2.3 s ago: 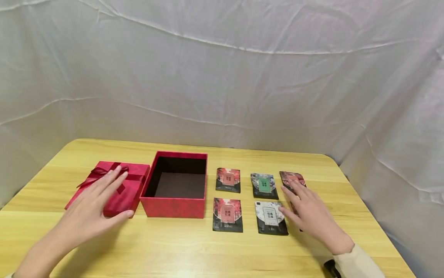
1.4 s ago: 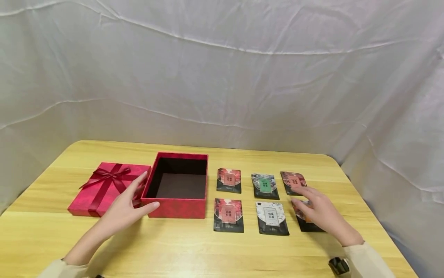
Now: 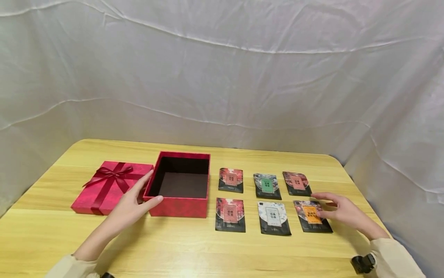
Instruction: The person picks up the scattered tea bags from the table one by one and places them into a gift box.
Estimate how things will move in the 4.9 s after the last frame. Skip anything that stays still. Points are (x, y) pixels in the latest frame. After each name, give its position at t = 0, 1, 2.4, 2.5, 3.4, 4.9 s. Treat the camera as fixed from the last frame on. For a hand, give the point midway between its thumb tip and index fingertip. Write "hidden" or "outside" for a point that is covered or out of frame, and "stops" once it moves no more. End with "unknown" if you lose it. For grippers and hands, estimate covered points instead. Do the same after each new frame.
tea bag with orange label: (312, 216) (313, 215) (298, 207) (296, 207) (280, 201) (258, 185)
right hand: (314, 203) (313, 218) (298, 208) (296, 207) (280, 202) (258, 186)

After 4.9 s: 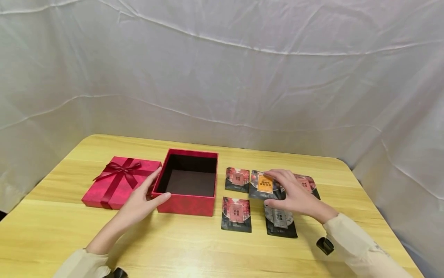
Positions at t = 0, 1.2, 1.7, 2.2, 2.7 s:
tea bag with orange label: (265, 185) (235, 180) (228, 174) (218, 171) (205, 165)
right hand: (265, 187) (236, 182) (229, 176) (219, 171) (204, 167)

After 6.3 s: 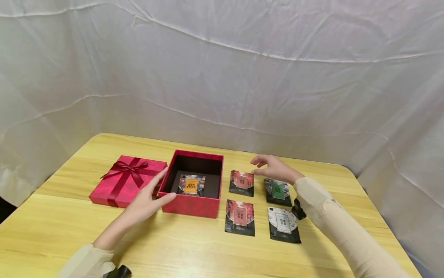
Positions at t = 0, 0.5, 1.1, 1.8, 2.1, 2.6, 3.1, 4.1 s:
tea bag with red label: hidden (308, 192) (308, 192) (308, 192) (309, 192) (309, 191) (307, 190) (299, 189)
right hand: (252, 168) (273, 170) (296, 177) (310, 186) (310, 191) (311, 194) (309, 193) (301, 190)

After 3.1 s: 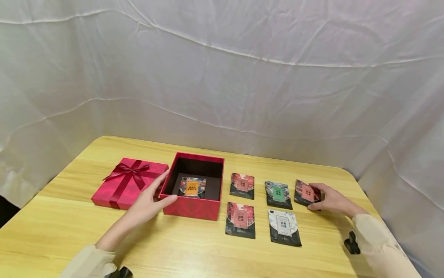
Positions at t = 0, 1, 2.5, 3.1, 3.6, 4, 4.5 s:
tea bag with red label: (307, 193) (299, 191) (267, 191) (258, 184) (249, 176) (242, 174) (228, 172)
right hand: (309, 196) (301, 193) (270, 191) (260, 185) (251, 176) (244, 175) (230, 172)

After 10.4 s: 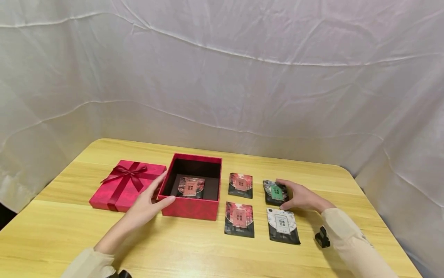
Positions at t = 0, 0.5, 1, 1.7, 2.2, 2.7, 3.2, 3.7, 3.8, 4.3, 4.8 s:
tea bag with green label: (275, 193) (276, 192) (274, 191) (272, 191) (273, 189) (270, 190) (264, 190) (259, 191) (257, 191) (252, 190) (245, 188)
right hand: (279, 194) (278, 193) (276, 192) (275, 190) (275, 189) (271, 191) (265, 192) (260, 192) (259, 192) (253, 191) (246, 191)

